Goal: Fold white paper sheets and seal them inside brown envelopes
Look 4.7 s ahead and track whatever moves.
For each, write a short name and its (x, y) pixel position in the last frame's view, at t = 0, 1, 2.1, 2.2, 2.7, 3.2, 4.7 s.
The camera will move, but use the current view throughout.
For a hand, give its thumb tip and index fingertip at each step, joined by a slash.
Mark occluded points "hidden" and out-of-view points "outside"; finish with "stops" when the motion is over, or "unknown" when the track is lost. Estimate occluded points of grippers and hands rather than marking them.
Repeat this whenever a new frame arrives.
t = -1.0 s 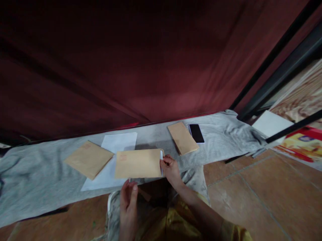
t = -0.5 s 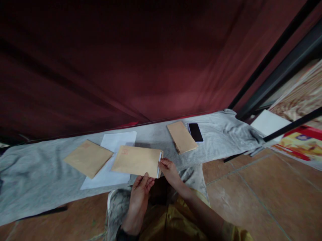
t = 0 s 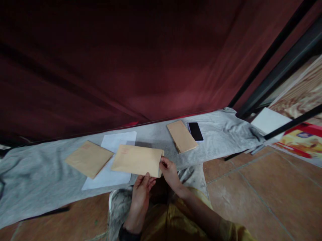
brown envelope: (137, 161) (153, 148) stops
left hand: (151, 174)/(146, 178) (153, 165)/(146, 156) (153, 172)/(160, 164) (153, 172)/(160, 164) (153, 171)/(159, 164) (151, 172)/(156, 165) (153, 179)/(157, 165)
right hand: (159, 164)/(157, 164) (164, 160)/(166, 160) (163, 165)/(158, 160) (163, 164)/(158, 160) (164, 163)/(159, 160) (163, 165)/(159, 162) (156, 175)/(152, 164)

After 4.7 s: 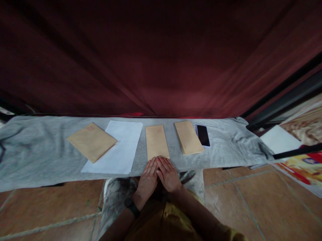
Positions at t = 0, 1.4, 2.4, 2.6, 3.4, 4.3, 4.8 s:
left hand: (153, 174)/(159, 161) (160, 141)/(157, 132) (164, 136)/(161, 129) (158, 144)/(155, 136) (159, 174)/(155, 161) (161, 175)/(158, 161) (158, 173)/(159, 161)
right hand: (157, 172)/(156, 160) (152, 164)/(151, 156) (152, 164)/(152, 154) (153, 164)/(152, 154) (164, 168)/(162, 159) (166, 167)/(164, 158) (162, 169)/(160, 159)

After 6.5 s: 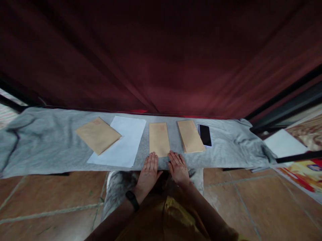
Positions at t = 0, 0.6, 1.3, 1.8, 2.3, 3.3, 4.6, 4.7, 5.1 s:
left hand: (160, 170)/(157, 157) (157, 170)/(157, 157) (160, 168)/(158, 156) (161, 149)/(162, 146) (154, 153)/(155, 151) (160, 170)/(161, 158) (155, 168)/(159, 158) stops
right hand: (170, 164)/(168, 154) (162, 165)/(161, 155) (169, 151)/(169, 151) (163, 153)/(160, 152) (167, 160)/(162, 155) (167, 166)/(165, 156) (162, 139)/(162, 134) (161, 136)/(161, 131) (161, 145)/(161, 138)

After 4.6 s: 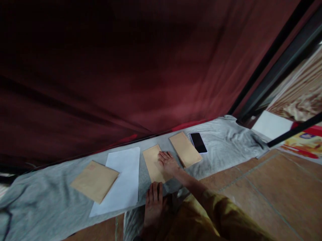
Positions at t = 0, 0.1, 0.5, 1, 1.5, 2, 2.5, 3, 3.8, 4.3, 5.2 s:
left hand: (161, 196)/(161, 184) (160, 197)/(161, 184) (162, 197)/(160, 185) (165, 197)/(165, 183) (163, 200)/(158, 185) (165, 198)/(164, 184) (165, 199)/(163, 185) (163, 188)/(163, 182) (160, 175)/(158, 174) (168, 190)/(168, 184) (166, 197)/(163, 181)
right hand: (159, 163)/(158, 156) (158, 159)/(157, 153) (160, 169)/(158, 161) (168, 193)/(164, 181) (172, 192)/(168, 179) (171, 191)/(166, 179) (171, 176)/(170, 171) (168, 176)/(170, 174) (170, 175)/(169, 172) (171, 175)/(169, 170) (168, 190)/(163, 179)

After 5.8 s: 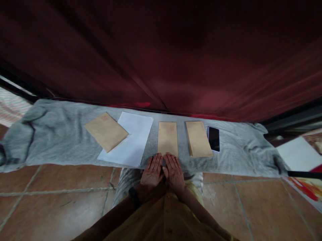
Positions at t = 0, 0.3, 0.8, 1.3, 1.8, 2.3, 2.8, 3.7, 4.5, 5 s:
left hand: (162, 172)/(163, 158) (164, 172)/(164, 157) (165, 171)/(165, 156) (165, 172)/(163, 156) (164, 171)/(163, 156) (161, 170)/(159, 155) (168, 172)/(169, 158) (166, 173)/(166, 157) (163, 172)/(162, 157) (161, 171)/(161, 157)
right hand: (165, 168)/(165, 156) (170, 168)/(171, 156) (171, 168)/(171, 157) (174, 168)/(175, 157) (166, 166)/(167, 155) (172, 167)/(174, 155) (173, 167)/(175, 156) (170, 168)/(170, 156) (174, 168)/(174, 157) (174, 167)/(175, 156)

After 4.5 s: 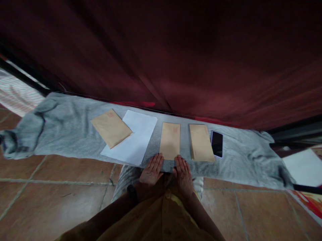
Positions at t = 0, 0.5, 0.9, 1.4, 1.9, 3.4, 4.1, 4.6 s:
left hand: (163, 173)/(164, 158) (161, 171)/(162, 158) (166, 171)/(168, 157) (165, 171)/(165, 157) (167, 174)/(170, 159) (165, 171)/(166, 158) (164, 170)/(166, 158) (161, 163)/(167, 153)
right hand: (174, 170)/(176, 159) (174, 169)/(176, 158) (168, 167)/(168, 156) (172, 168)/(173, 157) (172, 168)/(173, 157) (165, 150)/(163, 141) (166, 139)/(166, 132) (168, 169)/(166, 157)

